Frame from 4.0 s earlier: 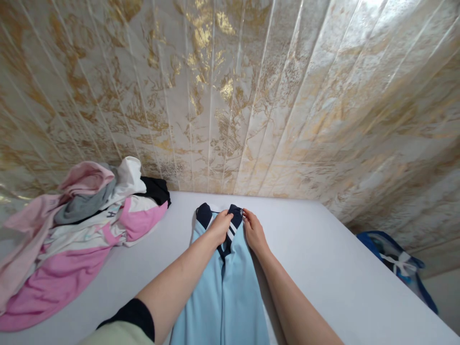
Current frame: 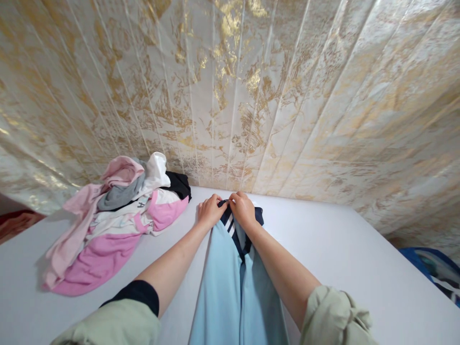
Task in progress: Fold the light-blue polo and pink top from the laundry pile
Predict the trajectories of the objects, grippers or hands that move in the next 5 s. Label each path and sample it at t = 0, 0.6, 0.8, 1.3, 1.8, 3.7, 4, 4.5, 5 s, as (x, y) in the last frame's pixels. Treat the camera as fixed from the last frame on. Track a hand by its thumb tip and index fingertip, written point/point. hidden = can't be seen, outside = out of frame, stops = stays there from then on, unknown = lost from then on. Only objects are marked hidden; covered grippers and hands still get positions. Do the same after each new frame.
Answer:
light-blue polo shirt with navy collar: (241, 283) (240, 281) (240, 281) (240, 284) (240, 298) (238, 311) (238, 310) (236, 307) (237, 312)
left hand: (225, 203)/(222, 202) (218, 204)/(218, 202) (220, 206)/(222, 205) (217, 204)/(221, 202) (228, 224)/(229, 229) (230, 254)/(237, 251) (229, 251)/(235, 249) (232, 250)/(236, 242) (231, 279)/(235, 258)
right hand: (231, 201)/(230, 202) (227, 201)/(226, 201) (227, 200)/(226, 201) (251, 213)/(250, 202) (262, 221)/(259, 209) unknown

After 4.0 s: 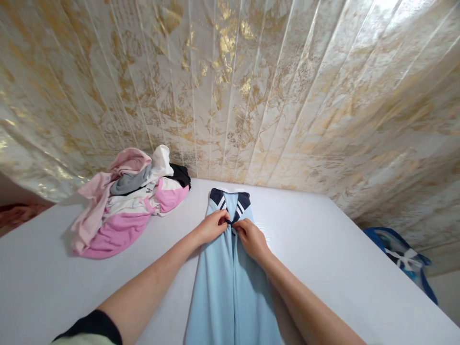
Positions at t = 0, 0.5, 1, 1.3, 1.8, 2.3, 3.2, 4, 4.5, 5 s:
light-blue polo shirt with navy collar: (232, 265) (230, 265) (231, 268) (232, 267) (232, 266) (232, 265) (229, 267) (230, 272) (227, 278) (231, 270)
left hand: (225, 225)/(229, 224) (227, 225)/(230, 219) (227, 245)/(229, 231) (229, 249)/(229, 231) (233, 250)/(235, 235) (227, 239)/(229, 224) (225, 241)/(227, 225) (207, 284)/(207, 256) (207, 266)/(209, 257) (222, 245)/(228, 235)
right hand: (240, 227)/(232, 227) (234, 244)/(234, 222) (238, 237)/(233, 222) (238, 224)/(230, 219) (239, 220)/(234, 218) (233, 240)/(237, 220) (231, 224)/(235, 209) (230, 260)/(225, 240) (222, 257)/(218, 237) (239, 248)/(233, 233)

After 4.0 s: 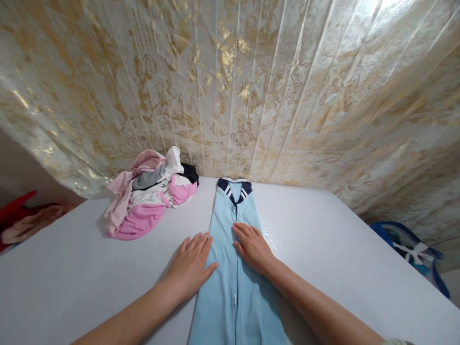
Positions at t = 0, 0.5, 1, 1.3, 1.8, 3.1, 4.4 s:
light-blue polo shirt with navy collar: (235, 254) (232, 258) (236, 253) (236, 253) (237, 257) (240, 260) (234, 241)
left hand: (215, 263)/(214, 241) (215, 247)/(217, 240) (228, 231)/(233, 223) (233, 227)/(242, 223) (229, 255)/(241, 258) outside (233, 206)/(231, 195)
right hand: (235, 244)/(230, 228) (227, 241)/(224, 225) (243, 235)/(238, 223) (247, 244)/(237, 233) (276, 276)/(263, 278) outside (241, 206)/(243, 196)

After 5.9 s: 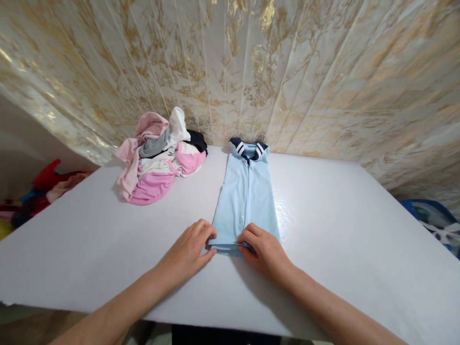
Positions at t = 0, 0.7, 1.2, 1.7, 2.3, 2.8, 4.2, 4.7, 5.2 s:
left hand: (211, 249)/(214, 244) (209, 244)/(213, 246) (209, 245)/(214, 242) (218, 250)/(226, 229) (218, 258)/(226, 248) (225, 269)/(233, 259) (228, 267)/(236, 260) (234, 249)/(236, 259) (238, 274)/(243, 279)
right hand: (243, 246)/(240, 247) (246, 250)/(237, 249) (239, 257)/(238, 253) (239, 246)/(240, 247) (244, 245)/(239, 245) (243, 246)/(236, 246) (248, 214)/(246, 211) (248, 216)/(245, 215) (262, 217)/(255, 212)

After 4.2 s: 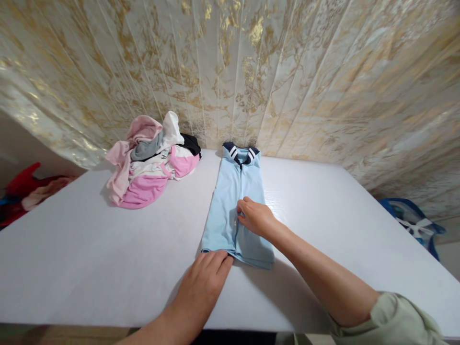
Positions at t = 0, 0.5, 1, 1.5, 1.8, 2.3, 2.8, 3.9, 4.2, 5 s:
light-blue polo shirt with navy collar: (238, 203) (239, 205) (240, 206) (241, 204) (242, 204) (243, 205) (244, 205) (243, 209) stops
left hand: (222, 268)/(231, 261) (228, 250)/(230, 260) (233, 274)/(238, 279) (260, 257)/(263, 259) (262, 254)/(265, 260) (269, 255)/(267, 261) (267, 255)/(268, 257) (237, 225)/(246, 231) (235, 251)/(248, 257) (218, 252)/(233, 255)
right hand: (242, 216)/(239, 213) (241, 218)/(238, 216) (255, 218)/(249, 213) (287, 268)/(282, 263) (282, 264)/(282, 266) (279, 263)/(282, 268) (288, 273)/(277, 258) (280, 269)/(277, 273) (279, 267)/(278, 272) (266, 261)/(253, 255)

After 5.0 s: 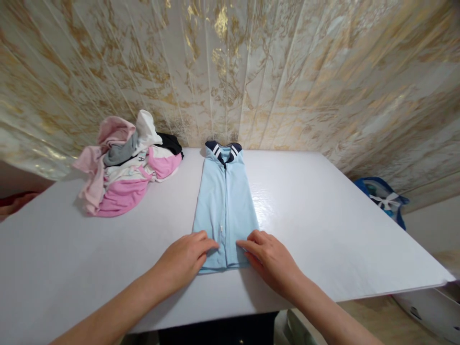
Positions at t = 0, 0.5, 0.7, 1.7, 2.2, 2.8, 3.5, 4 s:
light-blue polo shirt with navy collar: (226, 206) (225, 205) (225, 205) (224, 204) (222, 220) (226, 211) stops
left hand: (204, 248)/(219, 248) (215, 260)/(217, 230) (207, 264)/(212, 243) (198, 260)/(210, 261) (208, 258)/(209, 260) (208, 210)/(213, 205) (203, 211)/(204, 210) (200, 223)/(197, 212)
right hand: (251, 249)/(239, 245) (228, 244)/(222, 219) (224, 246)/(215, 223) (239, 252)/(240, 258) (249, 254)/(237, 257) (250, 208)/(243, 204) (250, 210)/(246, 206) (255, 227)/(255, 206)

